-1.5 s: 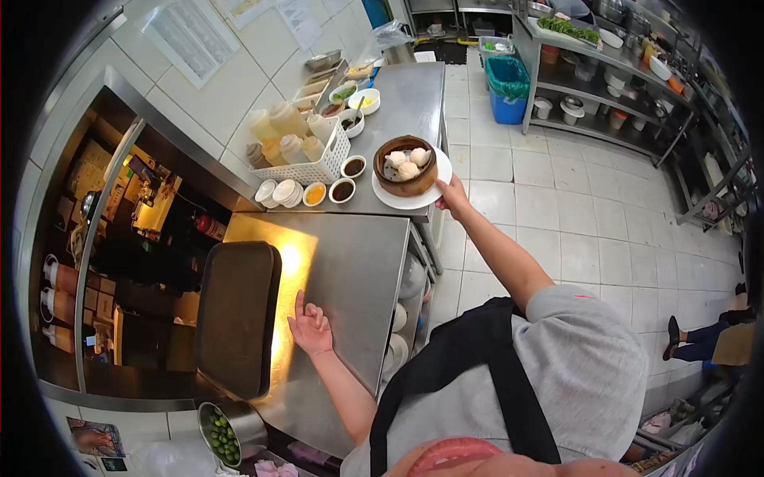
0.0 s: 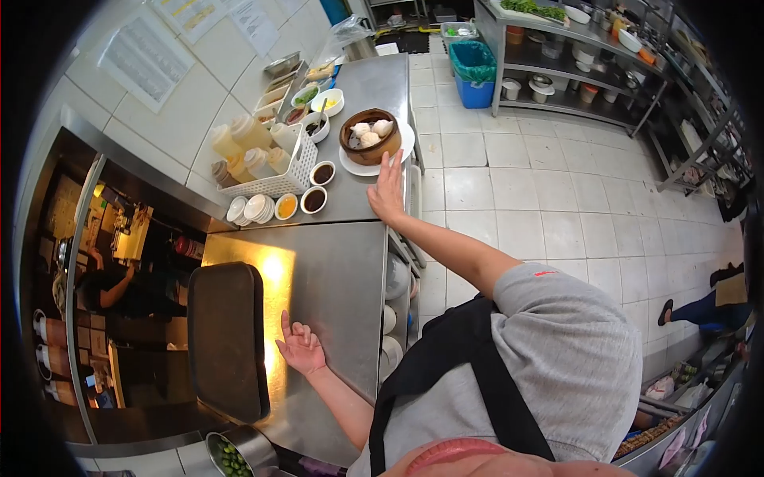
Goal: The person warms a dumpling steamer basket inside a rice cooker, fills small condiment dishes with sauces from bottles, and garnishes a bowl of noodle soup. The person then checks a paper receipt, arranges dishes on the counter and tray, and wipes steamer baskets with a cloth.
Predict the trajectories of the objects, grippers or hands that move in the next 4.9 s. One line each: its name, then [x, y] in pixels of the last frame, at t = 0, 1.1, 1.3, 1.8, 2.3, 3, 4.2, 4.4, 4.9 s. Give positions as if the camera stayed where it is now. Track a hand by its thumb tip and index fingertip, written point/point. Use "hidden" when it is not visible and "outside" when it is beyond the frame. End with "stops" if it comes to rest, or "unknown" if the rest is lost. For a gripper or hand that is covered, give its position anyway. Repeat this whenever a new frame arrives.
bamboo steamer basket with dumplings: [370, 136] [370, 134] [375, 131] [380, 129] [364, 129] [379, 125] outside outside hidden
round white plate: [378, 150] [375, 147] [379, 149] [387, 143] [369, 145] [388, 139] outside outside outside
left hand: [273, 340]/[282, 311] [272, 340]/[282, 311] [277, 340]/[285, 314] [275, 340]/[284, 312] [274, 340]/[283, 312] [304, 331]/[304, 315] outside outside unknown
right hand: [373, 186]/[389, 153] [397, 142]/[415, 134] [404, 143]/[408, 142] [411, 138]/[416, 131] [400, 129]/[403, 132] [412, 121]/[417, 118] outside outside unknown

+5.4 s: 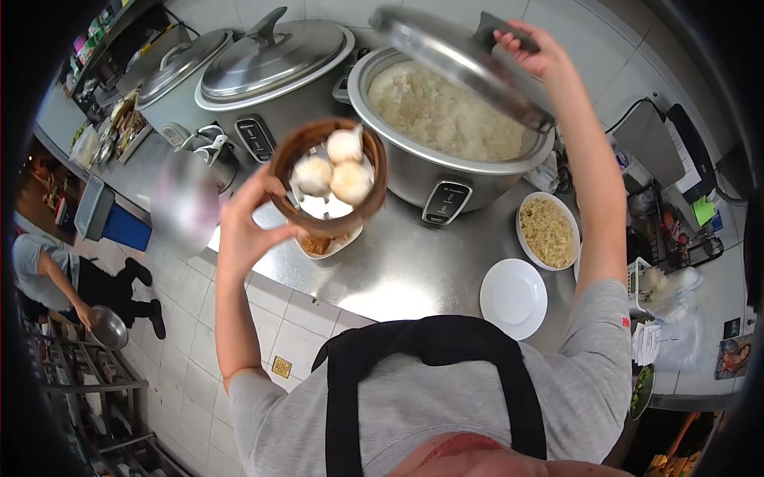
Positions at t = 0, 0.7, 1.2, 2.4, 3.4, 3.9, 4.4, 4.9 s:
bamboo steamer basket with dumplings: [327, 175] [446, 70] [467, 128] hidden hidden hidden hidden hidden
round white plate: [513, 298] [513, 298] [513, 298] [513, 298] [547, 313] stops
large steel rice cooker lid: [463, 64] [512, 58] [488, 69] [450, 103] [469, 98] stops
left hand: [305, 230]/[279, 195] [429, 82]/[415, 60] [441, 132]/[441, 114] [351, 293]/[361, 260] [527, 325]/[528, 303] [550, 434]/[537, 441] [548, 462]/[561, 457] [560, 441]/[579, 430]
right hand: [507, 20]/[499, 30] [564, 15]/[549, 23] [566, 31]/[553, 41] [526, 73]/[537, 70] [529, 475]/[534, 471] [530, 451]/[532, 442] [537, 468]/[530, 449] outside

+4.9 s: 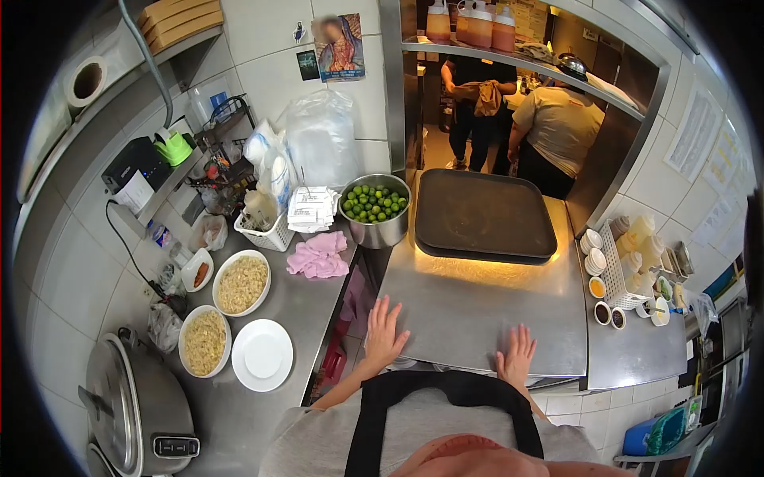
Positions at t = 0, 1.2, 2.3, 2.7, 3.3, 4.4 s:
pink cleaning cloth: [315, 259] [315, 259] [315, 259] [314, 256] [410, 295] [653, 347]
left hand: [408, 332]/[397, 306] [415, 335]/[409, 310] [406, 327]/[405, 309] [323, 266]/[320, 262] [393, 271]/[400, 272] [613, 337]/[612, 335]
right hand: [498, 352]/[514, 330] [502, 350]/[520, 331] [506, 347]/[519, 329] [505, 345]/[516, 328] [472, 342]/[474, 314] [647, 337]/[650, 329]

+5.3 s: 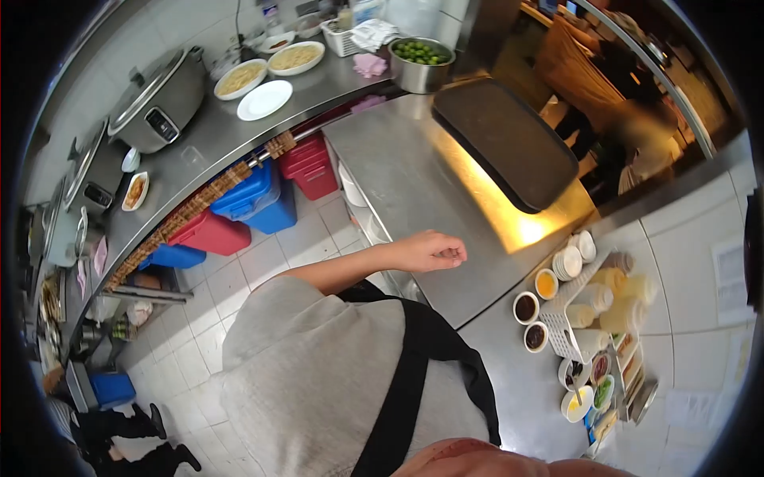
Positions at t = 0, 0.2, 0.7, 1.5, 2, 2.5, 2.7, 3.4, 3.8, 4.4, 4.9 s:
pink cleaning cloth: [519, 439] [514, 442] [368, 187] [316, 75] stops
small white sauce cup: [571, 261] [571, 261] [571, 261] [571, 261] [571, 261] [571, 261] [571, 261] [571, 261] [571, 261] [569, 260] [531, 234]
left hand: [458, 263]/[463, 259] [431, 242]/[437, 238] [356, 207]/[379, 170] [335, 102]/[324, 78] [325, 113]/[326, 79] stops
right hand: [539, 465]/[548, 472] [522, 436]/[535, 443] [382, 201]/[403, 191] [450, 288]/[475, 287] [450, 290]/[475, 289] [451, 290]/[474, 289] [451, 289]/[473, 289] [452, 291]/[474, 291] [457, 290]/[477, 291] [564, 269]/[569, 265] [526, 246]/[531, 242]

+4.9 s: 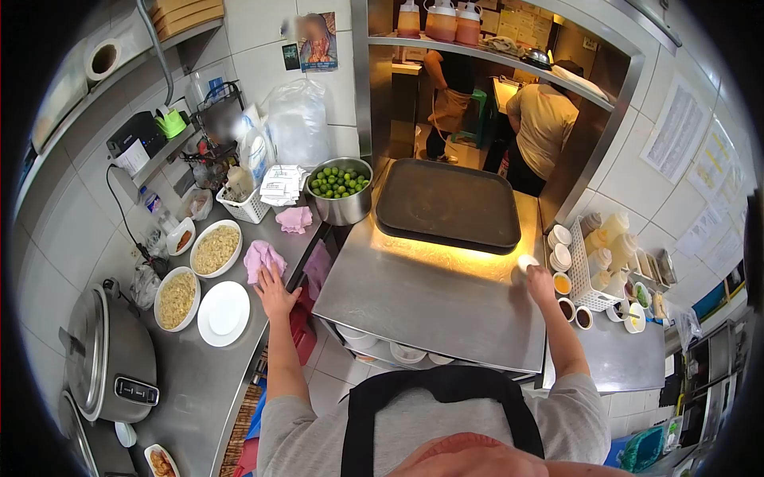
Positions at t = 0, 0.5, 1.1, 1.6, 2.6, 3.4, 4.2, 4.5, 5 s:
small white sauce cup: [561, 254] [558, 256] [506, 306] [512, 330] [631, 349] [633, 341] [649, 330] [648, 326] [657, 315]
metal spoon: hidden hidden hidden hidden [650, 307] [656, 308] [652, 300] [659, 308] [657, 321]
right hand: [532, 275]/[532, 269] [558, 258]/[558, 256] [515, 318]/[515, 313] [519, 346]/[519, 342] [658, 306]/[656, 305] [666, 308]/[663, 307] [663, 296]/[660, 297] [669, 310]/[666, 308] [682, 318]/[677, 320]

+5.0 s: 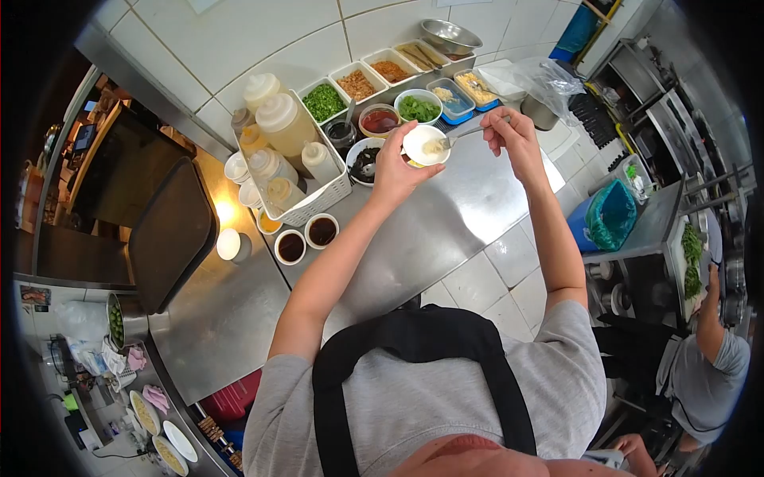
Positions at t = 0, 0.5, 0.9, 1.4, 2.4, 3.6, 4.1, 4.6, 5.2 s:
small white sauce cup: [426, 147] [428, 173] [465, 169] [487, 188] [546, 226] [546, 259] [548, 263] [548, 262] [563, 269]
metal spoon: [455, 137] [463, 134] [471, 99] [492, 92] stops
steel thermos jug with black lid: [542, 109] [542, 109] [542, 109] [558, 96] [614, 238] [615, 274] [617, 280] [618, 280] [629, 289]
left hand: [442, 167]/[415, 124] [445, 194]/[417, 151] [476, 189]/[460, 150] [493, 205]/[480, 166] [546, 247]/[549, 191] [543, 280]/[557, 223] [545, 285]/[561, 231] [545, 284]/[560, 229] [558, 290]/[575, 238]
right hand: [491, 114]/[485, 123] [498, 121]/[487, 129] [482, 102]/[479, 100] [591, 78]/[581, 84] [641, 193]/[647, 200] [608, 220]/[622, 215] [609, 224]/[621, 218] [615, 225]/[628, 227] [630, 237]/[640, 240]

